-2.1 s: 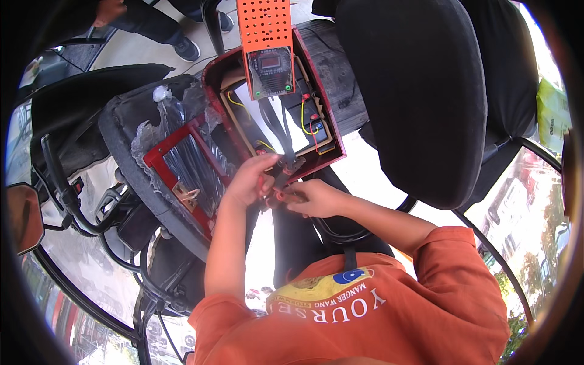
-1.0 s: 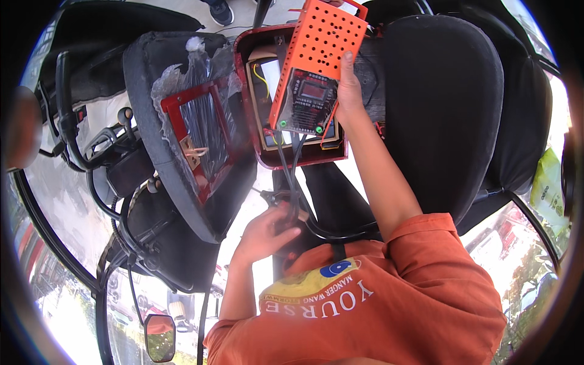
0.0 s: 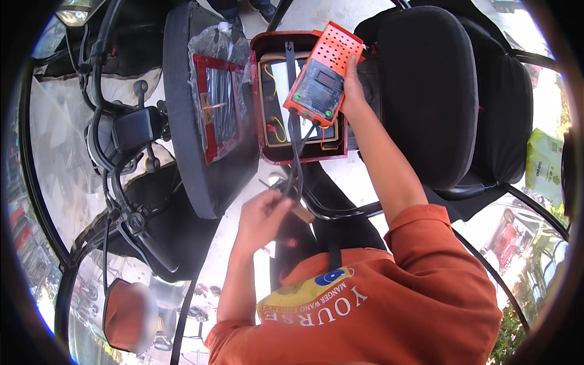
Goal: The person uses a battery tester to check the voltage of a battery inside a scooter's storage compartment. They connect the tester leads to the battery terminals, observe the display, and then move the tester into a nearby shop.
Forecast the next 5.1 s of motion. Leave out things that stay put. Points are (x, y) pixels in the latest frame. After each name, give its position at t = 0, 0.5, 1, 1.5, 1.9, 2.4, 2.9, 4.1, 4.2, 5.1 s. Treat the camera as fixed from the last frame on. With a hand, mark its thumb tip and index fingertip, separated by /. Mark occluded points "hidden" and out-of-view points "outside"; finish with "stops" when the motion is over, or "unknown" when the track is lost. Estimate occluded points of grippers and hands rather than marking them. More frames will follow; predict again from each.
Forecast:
orange battery tester: (324, 73) (297, 52) (298, 58) (297, 50) (297, 50) (297, 50) (297, 50) (297, 50) (297, 50) (321, 57)
tester leads with red clamp and wood-handled probe: (290, 196) (299, 148) (311, 136) (303, 137) (298, 140) (281, 142) (266, 137) (285, 147) (291, 149) (296, 160)
left hand: (287, 202)/(286, 202) (296, 144)/(297, 140) (307, 131)/(309, 127) (295, 127)/(298, 125) (284, 124)/(287, 120) (261, 119)/(270, 118) (241, 114)/(255, 114) (288, 127)/(282, 131) (286, 128)/(284, 131) (302, 172)/(302, 165)
right hand: (354, 55)/(332, 63) (316, 28)/(311, 45) (316, 29)/(311, 49) (315, 119)/(319, 121) (319, 139)/(322, 136) (333, 135)/(336, 130) (341, 125)/(345, 121) (301, 155)/(299, 151) (309, 120)/(318, 123) (339, 49)/(318, 61)

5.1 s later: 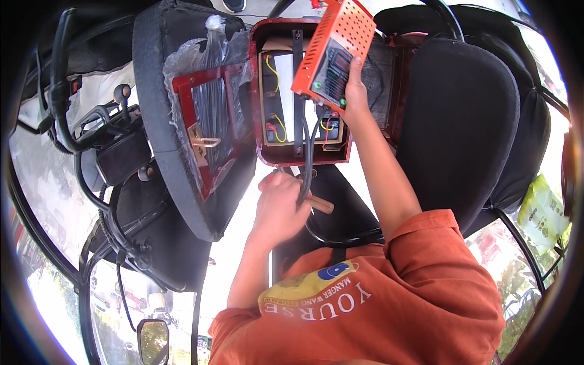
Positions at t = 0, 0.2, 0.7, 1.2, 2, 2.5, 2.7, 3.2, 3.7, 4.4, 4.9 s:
orange battery tester: (334, 55) (334, 72) (295, 179) (257, 285) (241, 331) (249, 333) (261, 336) (278, 325) (264, 318) (254, 325) (243, 314)
tester leads with red clamp and wood-handled probe: (297, 190) (281, 208) (249, 263) hidden hidden hidden hidden hidden hidden hidden hidden
left hand: (302, 203)/(303, 196) (290, 232)/(294, 227) (255, 285)/(261, 284) (267, 284)/(258, 272) (278, 308)/(267, 296) (301, 340)/(280, 321) (306, 337)/(284, 317) (314, 334)/(298, 314) (286, 329)/(282, 314) (270, 339)/(268, 325) (265, 334)/(259, 321)
right hand: (359, 56)/(330, 62) (366, 80)/(324, 87) (330, 225)/(289, 211) (295, 326)/(277, 296) (287, 348)/(272, 331) (292, 351)/(275, 330) (305, 349)/(285, 330) (311, 342)/(298, 319) (293, 342)/(277, 318) (275, 339)/(270, 316) (268, 332)/(264, 311)

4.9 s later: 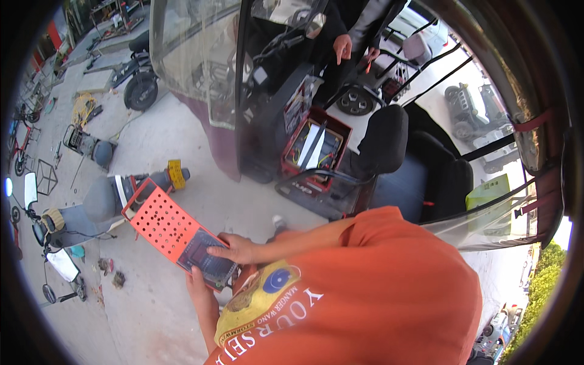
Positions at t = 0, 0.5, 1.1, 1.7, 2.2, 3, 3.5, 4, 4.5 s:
orange battery tester: (182, 237) (223, 197) (219, 214) (232, 220) (270, 214) (275, 201) (310, 189) (328, 186) (322, 188)
tester leads with red clamp and wood-handled probe: hidden hidden hidden hidden (255, 271) (247, 266) (265, 244) (278, 247) (276, 241)
left hand: (193, 266)/(195, 254) (137, 321)/(104, 278) (196, 279)/(197, 256) (199, 278)/(200, 257) unknown
right hand: (208, 251)/(212, 246) (248, 213)/(240, 213) (243, 237)/(237, 230) (252, 242)/(245, 237) (282, 236)/(272, 239) (287, 226)/(276, 226) (320, 219)/(306, 218) (336, 215)/(323, 209) (333, 214)/(318, 210)

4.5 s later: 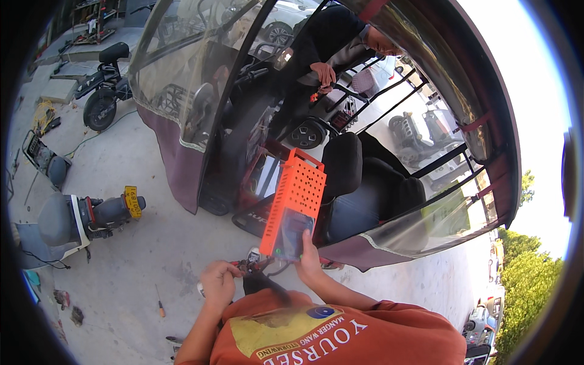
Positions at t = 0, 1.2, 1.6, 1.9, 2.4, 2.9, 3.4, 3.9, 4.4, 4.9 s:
orange battery tester: (294, 208) (318, 167) (319, 171) (318, 173) (315, 176) (312, 198) (303, 206) (297, 212) (299, 212) (288, 215)
tester leads with red clamp and wood-handled probe: (252, 265) (290, 229) (283, 234) (279, 238) (272, 245) (255, 255) (242, 267) (259, 267) (262, 265) (232, 275)
left hand: (224, 270)/(235, 272) (297, 224)/(274, 185) (295, 217)/(288, 189) (295, 215)/(287, 190) (286, 202)/(271, 175) (286, 264)/(276, 245) (290, 273)/(269, 238) (259, 237)/(231, 208) (261, 252)/(251, 238) (286, 275)/(269, 239)
right hand: (308, 231)/(291, 231) (332, 184)/(311, 186) (331, 190)/(312, 191) (330, 190)/(311, 192) (327, 194)/(310, 195) (329, 216)/(312, 217) (322, 224)/(303, 227) (315, 231)/(299, 232) (314, 231)/(301, 233) (305, 233)/(289, 236)

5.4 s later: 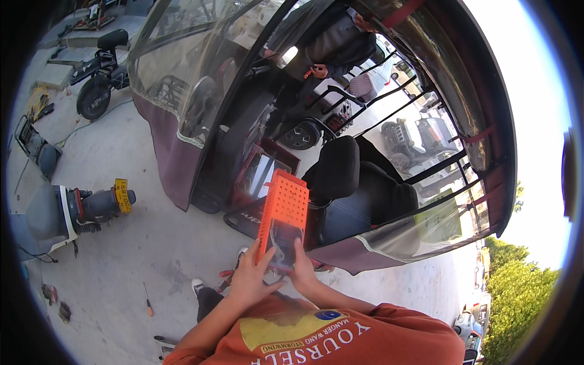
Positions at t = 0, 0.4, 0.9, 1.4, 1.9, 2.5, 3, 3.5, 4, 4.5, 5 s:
orange battery tester: (283, 221) (279, 221) (263, 234) (243, 237) (223, 233) (211, 241) (195, 239) (194, 307) (218, 325) (245, 349) (284, 280)
tester leads with red clamp and wood-handled probe: (228, 276) (226, 285) hidden hidden hidden hidden hidden (276, 251) (279, 247) (274, 253) (270, 229)
left hand: (283, 285)/(272, 248) (281, 286)/(275, 254) (262, 282)/(246, 258) (252, 284)/(223, 257) (232, 275)/(212, 259) (229, 285)/(211, 274) (191, 254)/(172, 245) (177, 229)/(211, 224) (240, 249)/(257, 248) (231, 260)/(256, 262) (262, 251)/(284, 266)
right hand: (299, 239)/(281, 241) (295, 240)/(278, 241) (278, 249)/(261, 257) (261, 255)/(249, 264) (245, 247)/(238, 260) (241, 249)/(236, 259) (235, 261)/(229, 254) (257, 308)/(228, 271) (263, 321)/(234, 282) (271, 335)/(244, 303) (267, 189)/(263, 185)

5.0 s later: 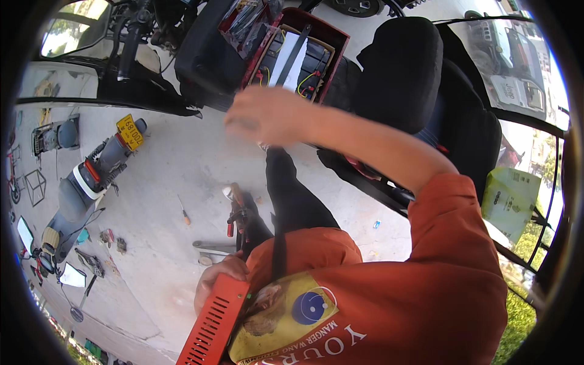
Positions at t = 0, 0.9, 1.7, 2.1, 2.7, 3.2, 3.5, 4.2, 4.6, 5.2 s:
orange battery tester: (214, 324) (239, 261) (240, 251) (237, 254) (233, 252) (227, 260) (227, 254) (220, 295) (217, 298) (218, 324)
tester leads with red clamp and wood-handled probe: (237, 214) (239, 163) (246, 149) (247, 153) (248, 155) (243, 158) (244, 154) (225, 198) (211, 258) (213, 268)
left hand: (200, 278)/(243, 277) (211, 235)/(252, 233) (215, 227)/(257, 224) (214, 229)/(253, 225) (210, 227)/(249, 228) (205, 234)/(243, 235) (204, 227)/(243, 228) (196, 266)/(227, 261) (190, 282)/(214, 279) (187, 290)/(208, 290)
right hand: (241, 137)/(238, 125) (285, 91)/(274, 92) (285, 89)/(271, 79) (280, 93)/(264, 82) (279, 101)/(264, 87) (280, 98)/(269, 87) (296, 93)/(284, 82) (305, 106)/(305, 101) (327, 123)/(330, 114) (334, 160)/(336, 145)

